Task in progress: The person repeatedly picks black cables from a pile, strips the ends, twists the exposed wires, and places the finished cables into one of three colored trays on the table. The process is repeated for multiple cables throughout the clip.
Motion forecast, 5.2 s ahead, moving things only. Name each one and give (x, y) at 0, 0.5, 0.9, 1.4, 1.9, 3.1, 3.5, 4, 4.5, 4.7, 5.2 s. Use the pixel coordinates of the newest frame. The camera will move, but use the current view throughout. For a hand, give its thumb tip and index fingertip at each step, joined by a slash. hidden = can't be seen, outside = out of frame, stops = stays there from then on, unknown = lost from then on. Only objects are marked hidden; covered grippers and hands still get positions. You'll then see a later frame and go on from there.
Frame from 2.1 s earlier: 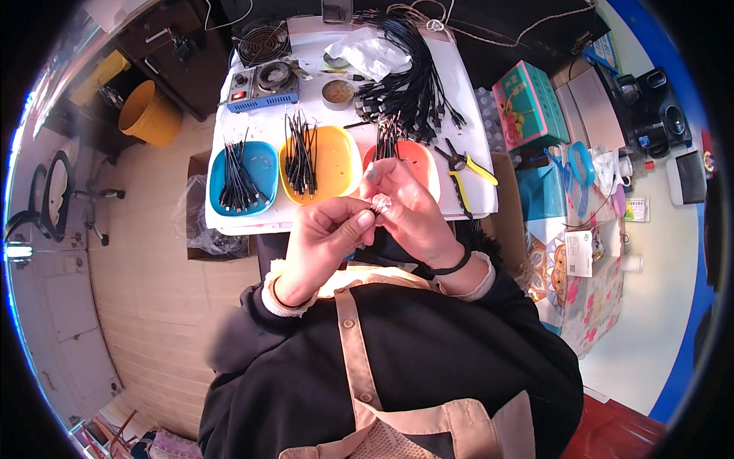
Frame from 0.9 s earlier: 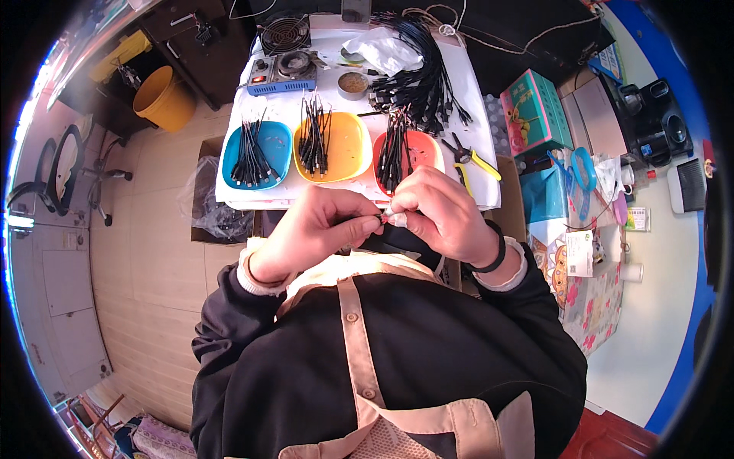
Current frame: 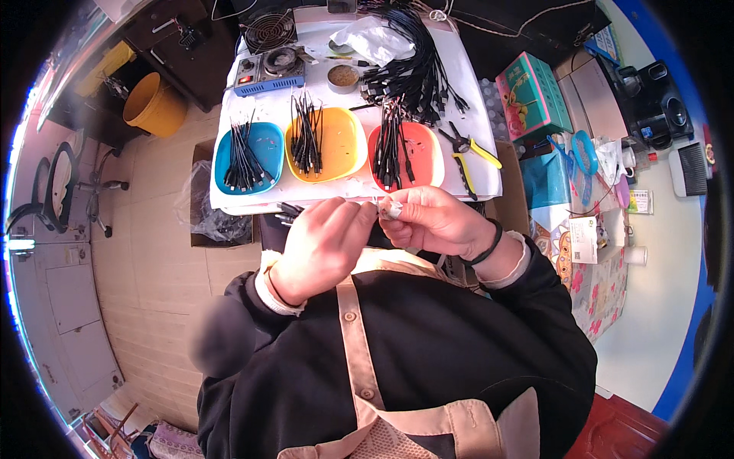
black multi-head cable bundle: (333, 211) (369, 208) (359, 223) (350, 234) (368, 228) (379, 246) (371, 234) (378, 238) (385, 233) (387, 223) (316, 135)
left hand: (358, 229)/(368, 205) (361, 214)/(362, 208) (351, 226)/(358, 226) (340, 236)/(348, 235) (357, 230)/(363, 221) (364, 247)/(373, 239) (364, 233)/(370, 230) (370, 230)/(388, 235) (377, 237)/(388, 228) (378, 233)/(389, 220) (337, 83)/(338, 82)
right hand: (391, 201)/(380, 210) (379, 205)/(382, 203) (375, 222)/(369, 211) (385, 226)/(383, 195) (372, 223)/(369, 227) (387, 237)/(378, 244) (387, 235)/(384, 222) (392, 237)/(392, 229) (393, 236)/(401, 224) (390, 228)/(400, 217) (412, 152)/(399, 143)

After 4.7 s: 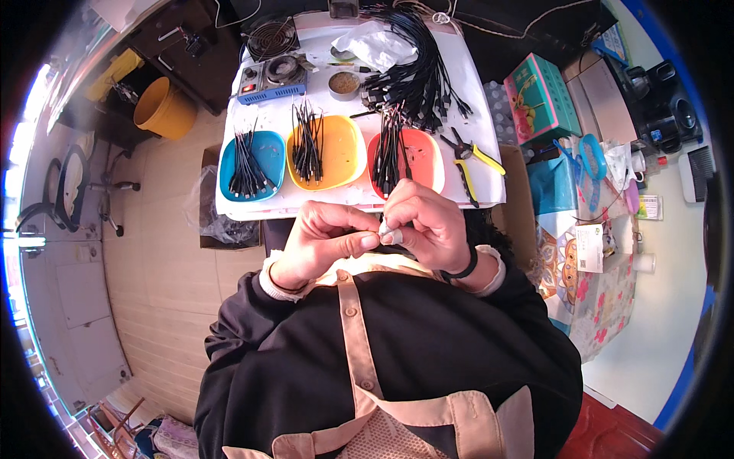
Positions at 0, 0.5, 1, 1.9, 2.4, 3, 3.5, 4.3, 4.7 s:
black multi-head cable bundle: (378, 233) (313, 145) (287, 191) (266, 187) (251, 199) (311, 154) (592, 268) hidden hidden
short black cable with silver plug: hidden hidden hidden hidden hidden hidden hidden (254, 138) (236, 136)
left hand: (370, 243)/(381, 230) (333, 93)/(334, 91) (344, 89)/(343, 88) (277, 73)/(274, 70) (270, 76)/(270, 74) (310, 98)/(317, 98) (307, 147)/(317, 134) (257, 134)/(253, 133) (240, 125)/(237, 123)
right hand: (381, 239)/(391, 228) (408, 161)/(396, 151) (402, 170)/(394, 166) (389, 184)/(383, 180) (385, 185)/(377, 179) (332, 181)/(324, 152) (614, 252)/(597, 255) (532, 153)/(526, 150) (315, 139)/(329, 142)

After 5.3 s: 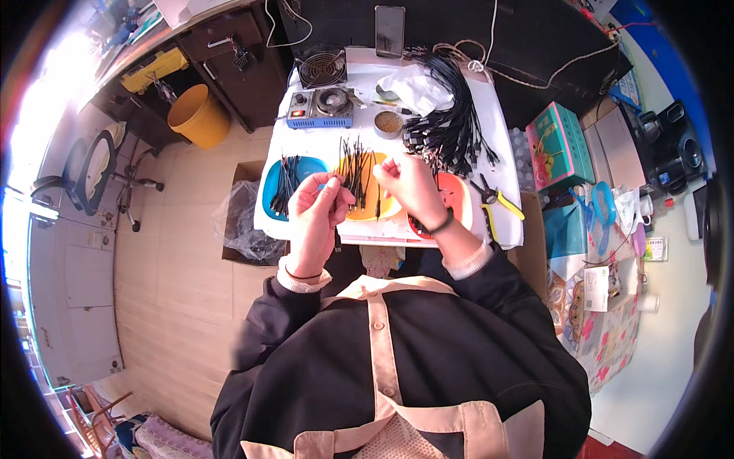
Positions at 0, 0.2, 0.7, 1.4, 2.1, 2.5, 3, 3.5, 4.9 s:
short black cable with silver plug: (336, 218) (362, 224) (383, 232) (392, 236) (393, 233) (398, 235) (396, 219) (389, 226) (431, 222)
short black cable: (378, 195) (378, 227) (387, 231) (396, 232) (396, 229) (401, 232) (397, 219) (390, 229) (432, 222)
left hand: (334, 180)/(340, 179) (351, 188)/(357, 186) (380, 206)/(387, 202) (388, 224)/(394, 222) (392, 227)/(395, 223) (394, 239)/(399, 233) (398, 215)/(401, 219) (396, 204)/(403, 203) (430, 221)/(436, 225)
right hand: (373, 171)/(382, 177) (381, 209)/(382, 206) (398, 218)/(401, 211) (408, 215)/(401, 208) (411, 218)/(402, 211) (412, 225)/(407, 214) (440, 190)/(443, 190) (435, 184)/(439, 185) (448, 209)/(439, 206)

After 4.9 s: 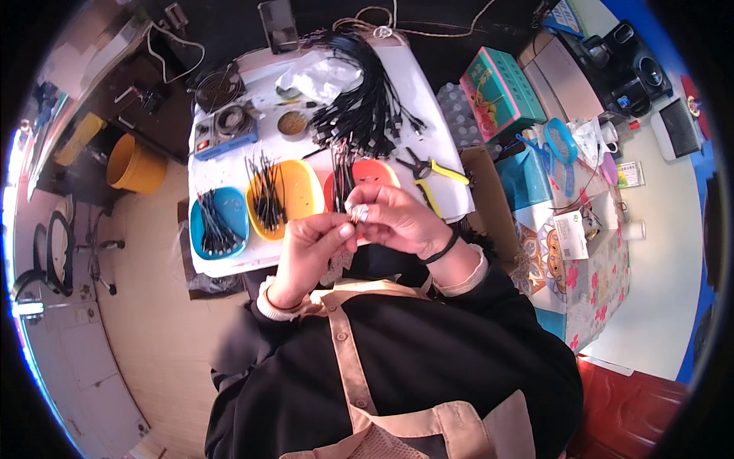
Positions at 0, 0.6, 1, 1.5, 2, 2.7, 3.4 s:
short black cable with silver plug: (349, 226) (321, 219) (341, 179) (286, 262) (287, 259) (314, 245) (327, 258)
short black cable: (350, 226) (322, 219) (341, 182) (287, 265) (288, 263) (314, 247) (327, 258)
short black cable: (353, 221) (323, 215) (342, 179) (287, 262) (289, 263) (315, 245) (328, 256)
long black USB cable: hidden (389, 85) (363, 185) (296, 184) (318, 263) (319, 242) (331, 252)
left hand: (346, 225)/(356, 228) (323, 206)/(331, 210) (340, 148)/(353, 151) (288, 235)/(305, 236) (281, 236)/(292, 217) (313, 230)/(325, 225) (319, 251)/(335, 251)
right hand: (361, 208)/(352, 206) (391, 104)/(402, 102) (354, 205)/(360, 207) (325, 252)/(320, 245) (318, 241)/(315, 234) (335, 222)/(333, 214) (341, 233)/(328, 217)

